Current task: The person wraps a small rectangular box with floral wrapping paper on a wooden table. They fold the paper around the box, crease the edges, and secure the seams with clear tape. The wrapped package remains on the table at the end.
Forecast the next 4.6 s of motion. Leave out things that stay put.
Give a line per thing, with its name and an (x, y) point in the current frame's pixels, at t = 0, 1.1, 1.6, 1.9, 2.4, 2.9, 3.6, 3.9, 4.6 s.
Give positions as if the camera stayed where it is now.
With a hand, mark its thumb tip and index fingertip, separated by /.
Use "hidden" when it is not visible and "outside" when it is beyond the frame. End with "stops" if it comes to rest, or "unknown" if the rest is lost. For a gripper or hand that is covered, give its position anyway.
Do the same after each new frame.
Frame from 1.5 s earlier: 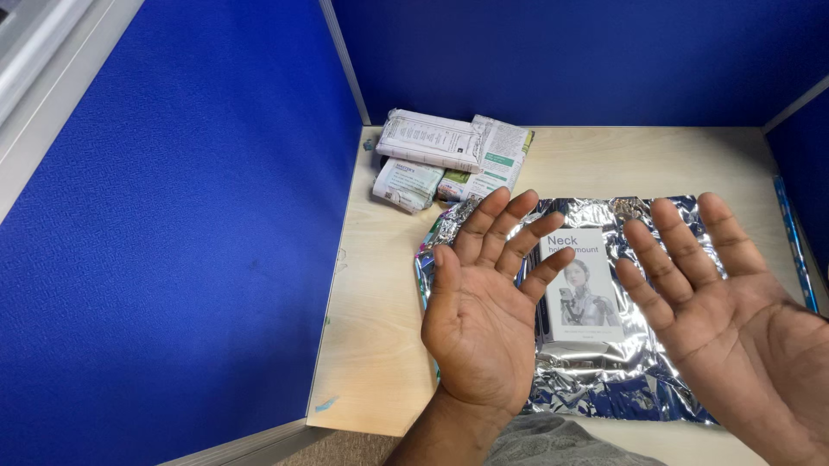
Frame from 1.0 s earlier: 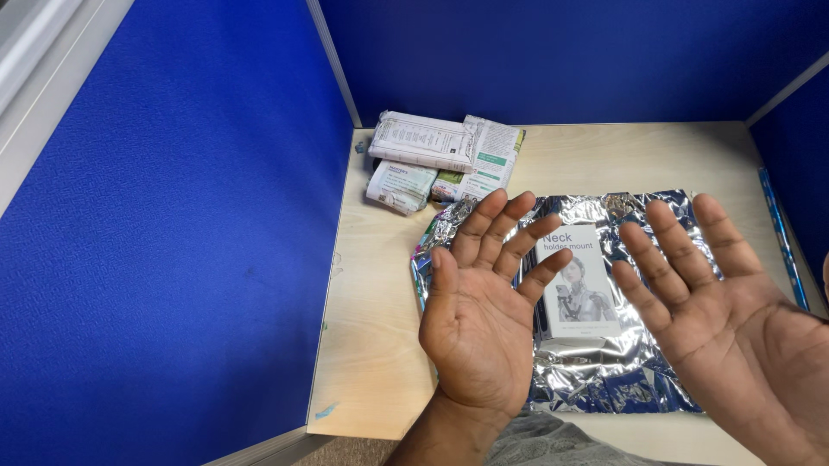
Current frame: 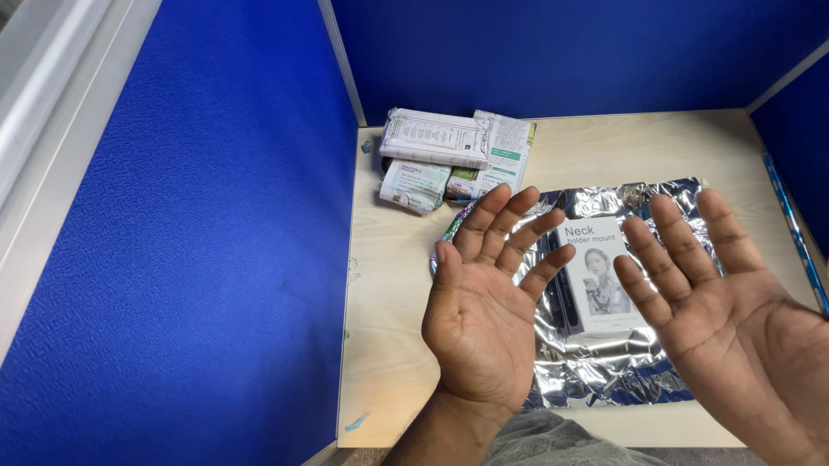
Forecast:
blue floral foil wrapping paper: (593, 304) (593, 304) (593, 304) (603, 297) (595, 294) (592, 291) (591, 291) (590, 286) (594, 281)
left hand: (440, 240)/(506, 190) (486, 275)/(534, 215) (582, 276)/(568, 257) (527, 313)/(511, 294) (565, 346)/(544, 302) (563, 357)/(552, 300) (542, 355)/(547, 306) (543, 348)/(548, 302) (550, 353)/(549, 299)
right hand: (811, 239)/(704, 209) (825, 238)/(700, 219) (622, 260)/(615, 250) (604, 309)/(620, 253) (595, 323)/(621, 267) (580, 324)/(623, 254) (573, 330)/(621, 257) (577, 324)/(622, 253) (583, 326)/(624, 259)

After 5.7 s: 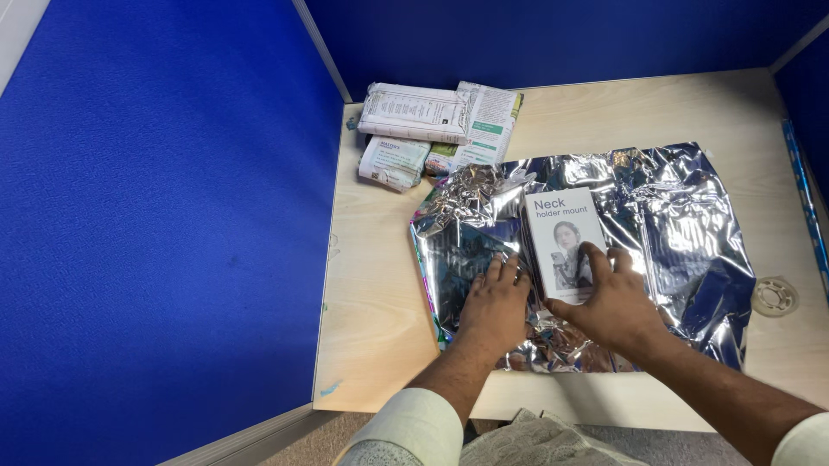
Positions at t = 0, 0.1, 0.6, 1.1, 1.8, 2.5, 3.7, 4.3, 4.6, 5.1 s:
white neck holder mount box: (567, 246) (568, 246) (569, 249) (566, 249) (575, 237) hidden hidden (580, 222) (580, 228) (576, 228)
blue floral foil wrapping paper: (580, 260) (582, 261) (585, 263) (584, 261) (619, 264) (617, 260) (622, 259) (616, 261) (614, 267) (609, 263)
left hand: (522, 324)/(524, 271) (524, 321)/(515, 271) (471, 308)/(428, 257) (447, 276)/(431, 259) (562, 231)/(556, 240) (561, 290)/(565, 259) (552, 293)/(559, 254) (539, 243)/(503, 228) (526, 237)/(520, 236) (543, 259)/(504, 233)
right hand: (549, 311)/(594, 247) (550, 311)/(595, 246) (548, 312)/(593, 247) (548, 309)/(591, 246) (572, 290)/(596, 235) (619, 237)/(620, 236) (645, 219)/(635, 235) (585, 276)/(601, 247) (583, 273)/(590, 258) (579, 275)/(588, 253)

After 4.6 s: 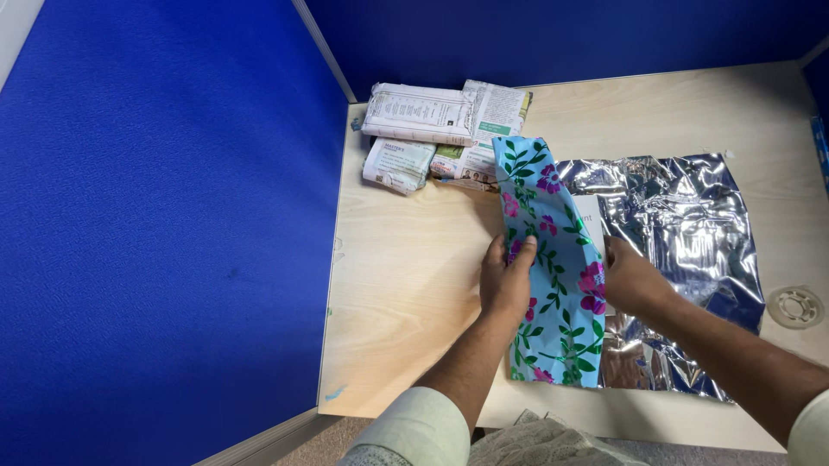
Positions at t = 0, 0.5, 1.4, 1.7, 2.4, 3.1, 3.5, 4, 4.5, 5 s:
white neck holder mount box: (591, 227) (587, 228) (579, 229) (568, 256) hidden hidden hidden hidden hidden hidden
blue floral foil wrapping paper: (626, 269) (621, 265) (619, 271) (624, 272) (630, 271) (647, 283) (649, 304) (643, 301) (653, 306) (647, 310)
left hand: (533, 238)/(528, 236) (551, 260)/(511, 234) (587, 255)/(511, 220) (545, 242)/(515, 222) (606, 219)/(594, 255) (588, 293)/(595, 229) (585, 310)/(611, 239) (578, 325)/(607, 253) (596, 217)/(603, 201) (566, 174)/(561, 175)
right hand: (594, 273)/(601, 257) (589, 276)/(599, 253) (584, 271)/(576, 229) (548, 276)/(550, 245) (623, 231)/(598, 238) (646, 267)/(645, 274) (676, 225)/(671, 250) (711, 196)/(694, 207) (635, 262)/(634, 266) (632, 261)/(630, 262)

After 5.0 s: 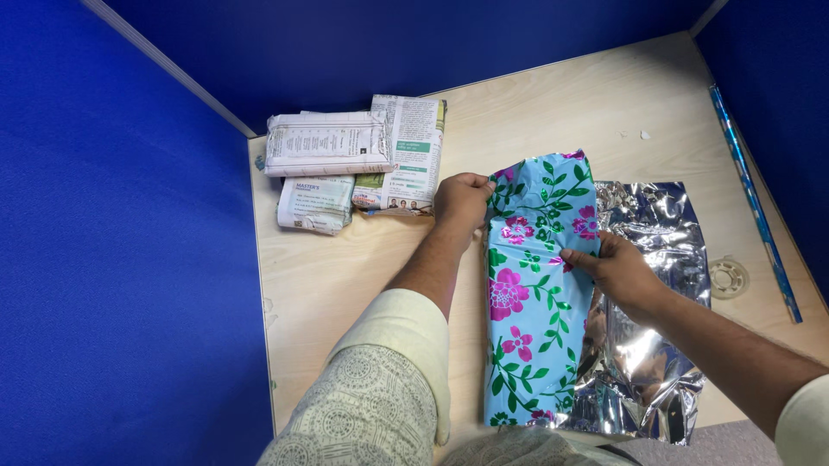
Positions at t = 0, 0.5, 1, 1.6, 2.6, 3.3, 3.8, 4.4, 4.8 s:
blue floral foil wrapping paper: (593, 298) (594, 297) (598, 298) (596, 292) (573, 282) (573, 286) (576, 284) (571, 281) (587, 277)
left hand: (491, 184)/(488, 185) (492, 201)/(472, 206) (519, 260)/(495, 254) (521, 261)/(484, 247) (543, 345)/(524, 266) (540, 350)/(525, 268) (534, 346)/(540, 273) (533, 342)/(548, 284) (533, 340)/(548, 285)
right hand: (569, 255)/(567, 255) (574, 255)/(570, 263) (585, 295)/(594, 303) (591, 297)/(596, 306) (568, 287)/(580, 299) (608, 315)/(623, 332) (616, 289)/(622, 294) (638, 267)/(674, 231) (642, 224)/(658, 222)

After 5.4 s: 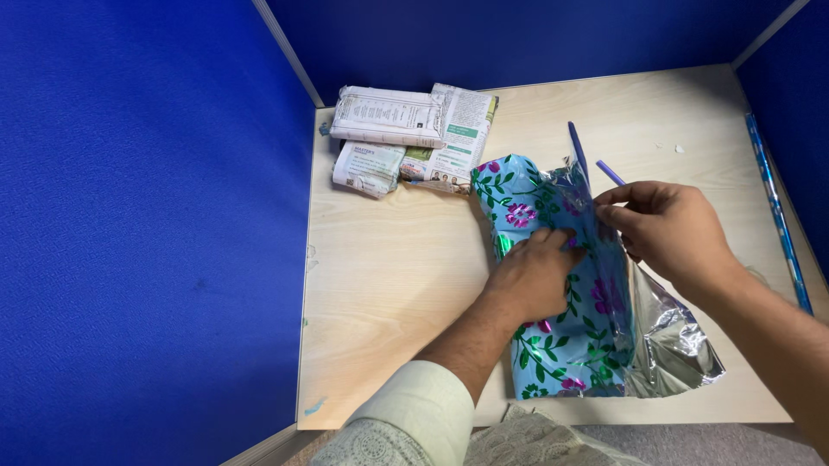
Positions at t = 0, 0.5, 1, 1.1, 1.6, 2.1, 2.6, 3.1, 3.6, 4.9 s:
blue floral foil wrapping paper: (583, 274) (572, 277) (551, 276) (552, 276) (561, 280) (569, 278) (559, 275) (553, 275) (568, 271) (570, 276)
left hand: (556, 290)/(583, 257) (548, 290)/(550, 266) (556, 284)/(559, 252) (562, 289)/(571, 260) (567, 303)/(576, 264) (565, 301)/(574, 272) (576, 286)/(563, 254) (543, 316)/(540, 286) (555, 298)/(546, 266) (584, 322)/(587, 251)
right hand: (604, 213)/(597, 210) (595, 213)/(589, 215) (554, 229)/(548, 224) (557, 228)/(551, 224) (613, 241)/(609, 232) (590, 259)/(596, 251) (560, 328)/(584, 240) (574, 300)/(577, 278) (577, 309)/(574, 282) (582, 281)/(590, 262)

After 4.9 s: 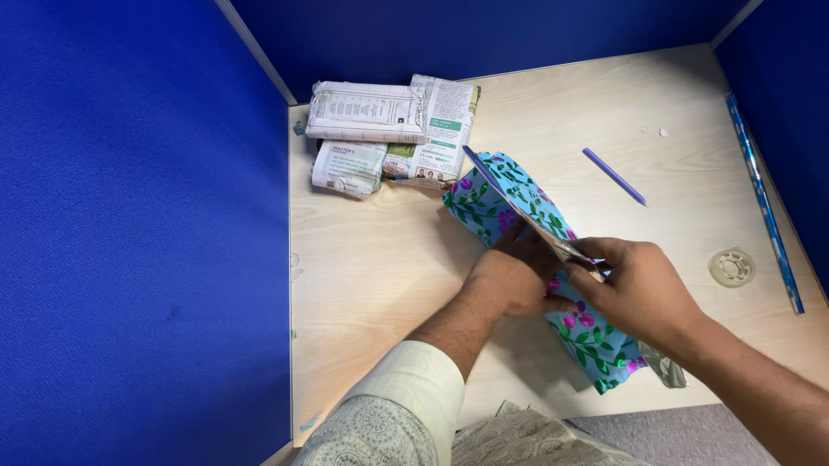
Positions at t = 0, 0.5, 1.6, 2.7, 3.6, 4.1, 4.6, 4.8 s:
blue floral foil wrapping paper: (556, 267) (559, 266) (551, 264) (537, 261) (550, 267) (556, 264) (556, 256) (562, 259)
left hand: (573, 311)/(571, 239) (561, 297)/(573, 250) (516, 273)/(509, 267) (502, 259)/(511, 263) (519, 261)/(514, 268) (538, 242)/(532, 239) (552, 236)/(535, 242) (555, 235)/(542, 240)
right hand: (567, 272)/(574, 252) (574, 264)/(580, 241) (553, 271)/(551, 254) (534, 288)/(533, 269) (587, 261)/(576, 261) (552, 268)/(568, 245) (526, 300)/(582, 221) (531, 305)/(568, 228)

